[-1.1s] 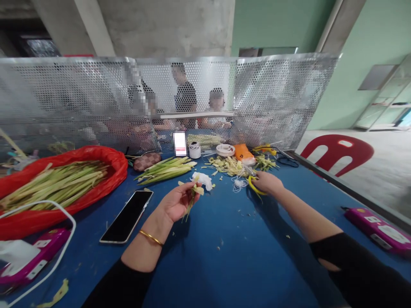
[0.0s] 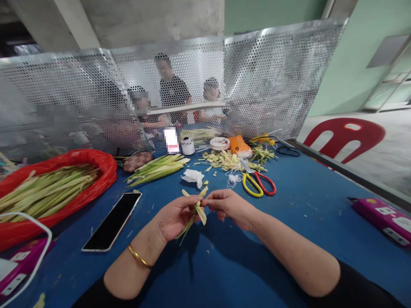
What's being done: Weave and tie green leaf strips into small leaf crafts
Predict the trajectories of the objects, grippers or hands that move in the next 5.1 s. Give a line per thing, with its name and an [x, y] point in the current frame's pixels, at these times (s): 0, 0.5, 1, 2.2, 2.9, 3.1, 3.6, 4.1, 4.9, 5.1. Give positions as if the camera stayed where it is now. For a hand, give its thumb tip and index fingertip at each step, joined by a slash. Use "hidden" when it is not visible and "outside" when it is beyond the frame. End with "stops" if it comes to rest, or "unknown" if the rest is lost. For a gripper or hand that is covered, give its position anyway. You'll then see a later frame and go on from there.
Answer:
woven green leaf craft: [196, 208] [202, 209] [201, 208] [204, 206] [201, 208] [200, 206] [200, 206] [207, 215] [202, 201] [204, 205]
left hand: [200, 200]/[202, 199] [208, 200]/[209, 198] [206, 200]/[206, 199] [208, 202]/[210, 198] [207, 200]/[208, 202] [204, 198]/[204, 199] [206, 199]/[205, 202] [216, 216]/[215, 216] [206, 196]/[202, 196] [209, 201]/[207, 200]
right hand: [203, 200]/[205, 205] [210, 191]/[211, 197] [215, 187]/[212, 188] [207, 193]/[214, 198] [205, 195]/[208, 198] [208, 203]/[208, 204] [210, 201]/[204, 206] [209, 203]/[211, 209] [209, 199]/[208, 205] [208, 199]/[207, 205]

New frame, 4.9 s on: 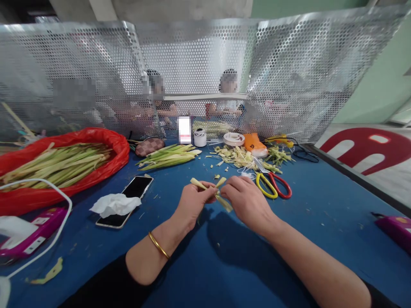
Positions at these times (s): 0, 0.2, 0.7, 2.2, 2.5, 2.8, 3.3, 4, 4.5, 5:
woven green leaf craft: [216, 192] [218, 198] [224, 201] [221, 200] [224, 201] [222, 195] [217, 195] [220, 201] [222, 198] [216, 196]
left hand: [221, 188]/[217, 188] [224, 194]/[221, 193] [227, 204]/[227, 203] [221, 199]/[222, 201] [226, 203]/[228, 203] [223, 194]/[225, 192] [221, 189]/[219, 189] [219, 199]/[224, 202] [228, 197]/[226, 192] [222, 190]/[219, 190]

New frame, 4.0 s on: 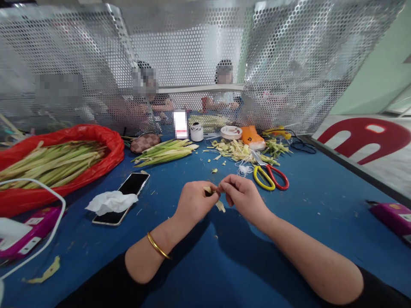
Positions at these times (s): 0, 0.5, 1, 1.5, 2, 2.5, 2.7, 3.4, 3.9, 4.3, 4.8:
woven green leaf craft: [217, 195] [219, 192] [213, 190] [215, 193] [221, 195] [221, 204] [219, 204] stops
left hand: [217, 193]/[221, 196] [225, 190]/[223, 186] [219, 184]/[216, 184] [216, 187]/[219, 185] [219, 187]/[222, 186] [223, 201]/[221, 201] [218, 200]/[219, 202] [214, 194]/[211, 201] [222, 195]/[214, 200] [228, 194]/[220, 200] [223, 198]/[222, 199]
right hand: [222, 184]/[221, 192] [225, 184]/[225, 191] [223, 186]/[223, 196] [224, 175]/[220, 179] [221, 181]/[231, 190] [222, 193]/[227, 200] [226, 202]/[225, 205] [227, 206]/[224, 205] [227, 205]/[226, 207] [225, 205]/[228, 205] [226, 202]/[224, 202]

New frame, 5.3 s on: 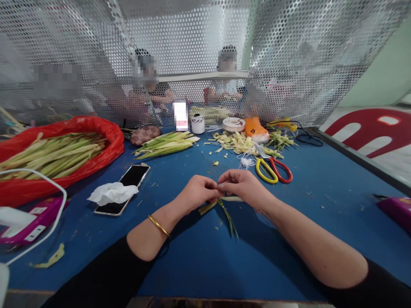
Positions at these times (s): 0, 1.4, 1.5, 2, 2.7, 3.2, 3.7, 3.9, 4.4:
left hand: [222, 195]/[221, 196] [224, 187]/[219, 189] [225, 188]/[220, 190] [220, 190]/[221, 191] [224, 190]/[221, 190] [227, 194]/[222, 197] [225, 192]/[222, 193] [225, 192]/[221, 192] [223, 195]/[221, 194]
right hand: [218, 187]/[219, 185] [232, 187]/[229, 189] [231, 186]/[228, 189] [222, 200]/[217, 204] [223, 187]/[225, 191] [221, 188]/[221, 188] [225, 193]/[227, 197] [224, 196]/[227, 199] [227, 191]/[225, 196]

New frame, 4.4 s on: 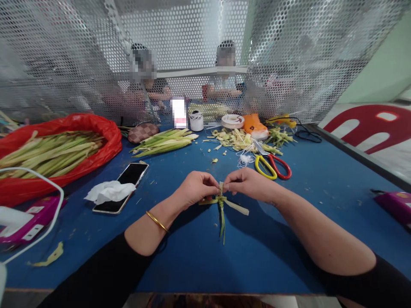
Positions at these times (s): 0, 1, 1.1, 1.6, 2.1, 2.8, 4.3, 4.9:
left hand: [222, 191]/[220, 191] [219, 190]/[218, 189] [217, 190]/[218, 189] [215, 185]/[212, 188] [217, 183]/[213, 188] [213, 183]/[215, 187] [222, 184]/[217, 185] [219, 184]/[216, 187]
right hand: [225, 188]/[224, 193] [224, 187]/[222, 189] [224, 183]/[218, 182] [222, 186]/[216, 185] [223, 187]/[221, 188] [234, 191]/[232, 193] [225, 184]/[226, 184] [225, 185]/[226, 186]

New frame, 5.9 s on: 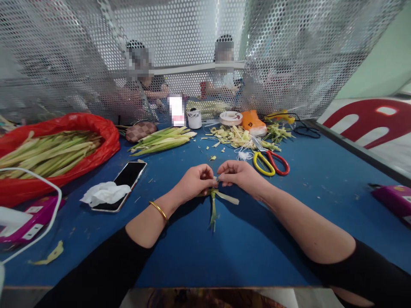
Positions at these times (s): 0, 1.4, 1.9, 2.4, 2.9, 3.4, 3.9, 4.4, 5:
right hand: [218, 179]/[219, 174] [222, 177]/[223, 179] [217, 177]/[218, 179] [223, 180]/[219, 178] [221, 182]/[219, 185] [220, 183]/[218, 185] [222, 180]/[221, 182] [215, 182]/[217, 183] [218, 178]/[220, 179]

